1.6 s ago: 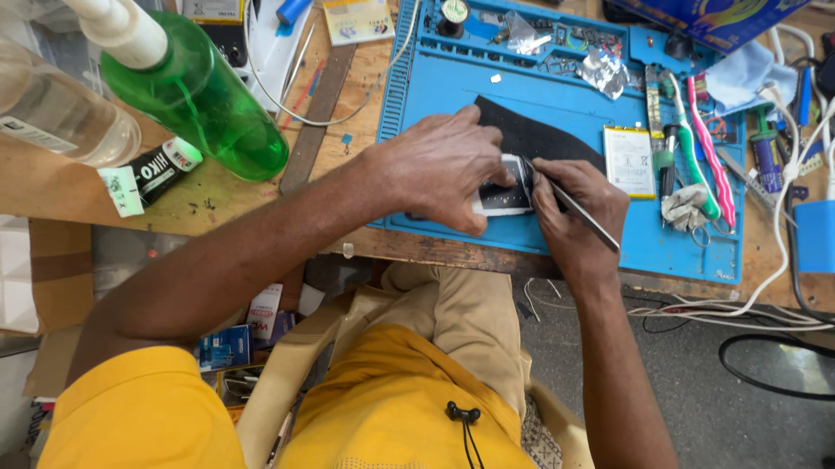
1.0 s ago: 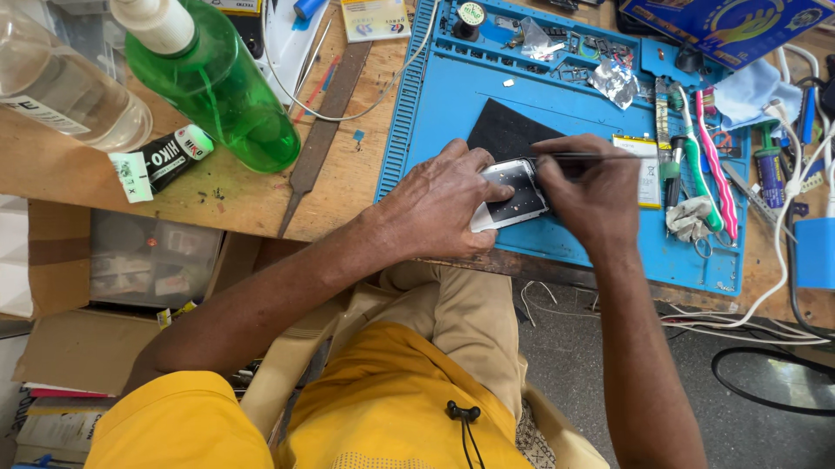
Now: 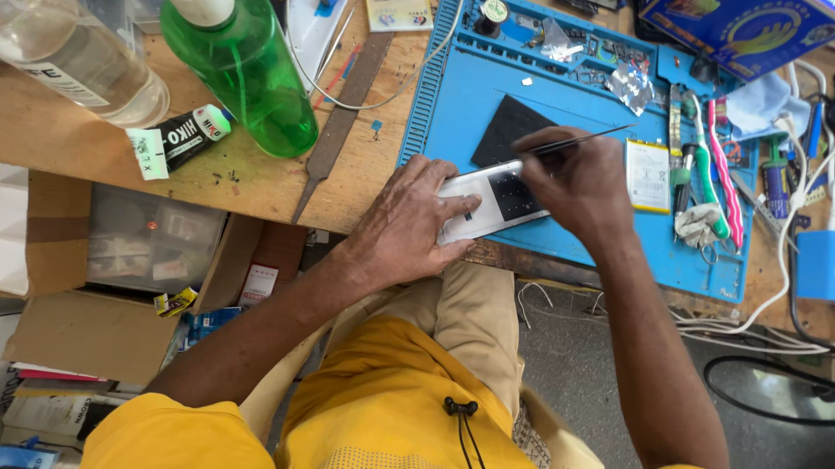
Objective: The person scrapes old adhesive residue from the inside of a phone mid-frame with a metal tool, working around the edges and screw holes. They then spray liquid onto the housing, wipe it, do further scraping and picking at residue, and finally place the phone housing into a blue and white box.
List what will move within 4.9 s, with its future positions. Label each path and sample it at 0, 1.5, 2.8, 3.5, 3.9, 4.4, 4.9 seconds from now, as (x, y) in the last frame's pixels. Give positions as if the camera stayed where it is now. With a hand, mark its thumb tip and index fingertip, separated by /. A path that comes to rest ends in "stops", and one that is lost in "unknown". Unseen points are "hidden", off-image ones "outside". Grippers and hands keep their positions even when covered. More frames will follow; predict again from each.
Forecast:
silver and black phone mid-frame: (485, 202) (477, 197) (506, 182) (489, 195) (488, 192) (488, 192) (516, 211)
metal tweezers: (577, 139) (537, 156) (474, 191) (624, 159) (652, 249) (636, 197) (612, 161)
left hand: (468, 247)/(474, 202) (453, 245)/(426, 157) (449, 248)/(423, 158) (453, 248)/(434, 167) (498, 279)/(511, 220) (531, 315)/(521, 295) (464, 265)/(496, 187)
right hand: (540, 154)/(535, 142) (476, 170)/(471, 155) (464, 177)/(460, 160) (573, 147)/(574, 134) (591, 251)/(585, 236) (599, 209)/(607, 228) (686, 220)/(704, 211)

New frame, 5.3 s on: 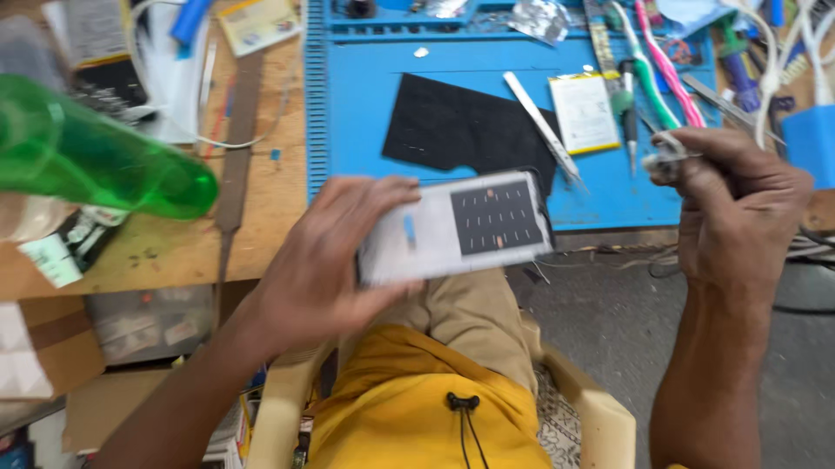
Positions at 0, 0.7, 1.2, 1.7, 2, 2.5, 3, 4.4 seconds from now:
silver and black phone mid-frame: (451, 228) (439, 200) (440, 202) (438, 200) (439, 200) (426, 211) (403, 188) (440, 208)
small crumpled grey rag: (665, 156) (437, 166) (475, 173) (481, 173) (488, 167) (393, 167) hidden (495, 175)
left hand: (406, 292)/(404, 204) (397, 233)/(415, 209) (400, 227)/(415, 205) (401, 233)/(411, 208) (405, 235)/(414, 207) (396, 233)/(410, 209) (355, 222)/(368, 197) (424, 250)/(434, 187)
right hand: (677, 152)/(675, 133) (450, 164)/(449, 159) (482, 173)/(486, 165) (487, 168)/(497, 169) (508, 169)/(505, 161) (394, 159)/(395, 155) (492, 168)/(490, 162) (499, 155)/(503, 160)

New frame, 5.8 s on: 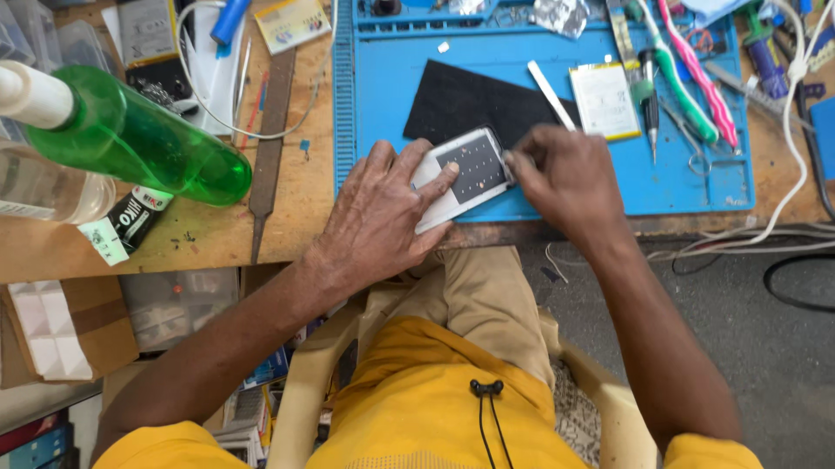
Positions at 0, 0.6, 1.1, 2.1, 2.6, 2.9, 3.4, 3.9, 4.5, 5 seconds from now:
silver and black phone mid-frame: (450, 182) (451, 184) (459, 175) (446, 165) (441, 163) (440, 160) (468, 220) (438, 99) (454, 116) (454, 116)
small crumpled grey rag: (509, 159) (556, 185) (475, 157) (451, 75) (506, 225) (428, 276) (642, 159) (646, 111) stops
left hand: (445, 226)/(449, 167) (449, 231)/(448, 161) (448, 129)/(455, 81) (427, 119)/(425, 98) (421, 124)/(424, 116) (419, 126)/(420, 117) (407, 170)/(429, 137) (393, 74)/(372, 41) (491, 52)/outside (611, 75)/outside
right hand: (516, 168)/(520, 169) (554, 191)/(559, 186) (490, 163)/(487, 156) (453, 78)/(471, 90) (507, 227)/(519, 233) (443, 264)/(442, 260) (631, 180)/(636, 155) outside outside outside

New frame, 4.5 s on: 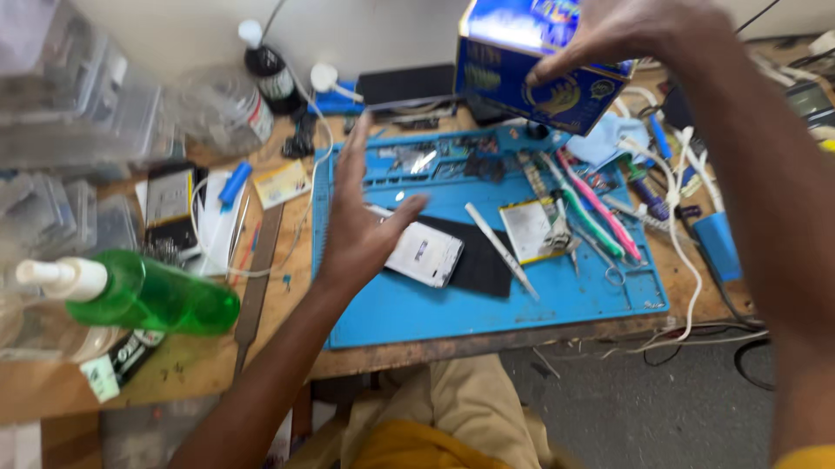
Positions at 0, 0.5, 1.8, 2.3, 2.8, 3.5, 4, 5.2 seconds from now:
blue and white cardboard box: (541, 63) (496, 144) (513, 158) (579, 183) (559, 186) (556, 200) (555, 196) (558, 219)
flat blue plastic packet: hidden hidden (490, 161) (491, 141) (496, 156) (505, 179) (500, 198) (537, 227)
left hand: (428, 207)/(365, 122) (526, 213)/(437, 71) (459, 80)/(448, 92) (496, 114)/(497, 95) (474, 102)/(480, 86) (480, 112)/(492, 90) (492, 104)/(496, 83) (498, 111)/(504, 98)
right hand: (522, 99)/(540, 32) (477, 153)/(504, 79) (523, 151)/(500, 139) (499, 192)/(526, 179) (509, 166)/(495, 143) (531, 167)/(537, 157) (501, 147)/(502, 135) (516, 159)/(492, 147)

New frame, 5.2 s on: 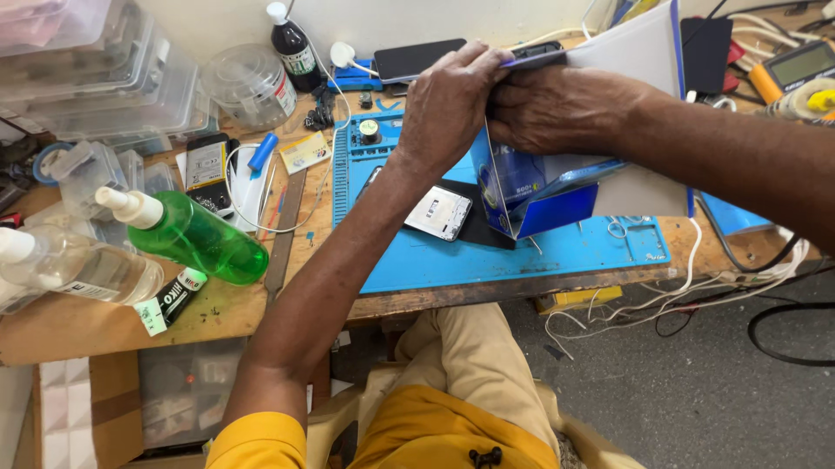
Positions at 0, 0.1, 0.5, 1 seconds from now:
flat blue plastic packet: (541, 182) (543, 178) (544, 184) (621, 186)
right hand: (520, 117)/(498, 108) (524, 121)/(499, 120) (528, 139)/(500, 139) (549, 125)/(543, 117)

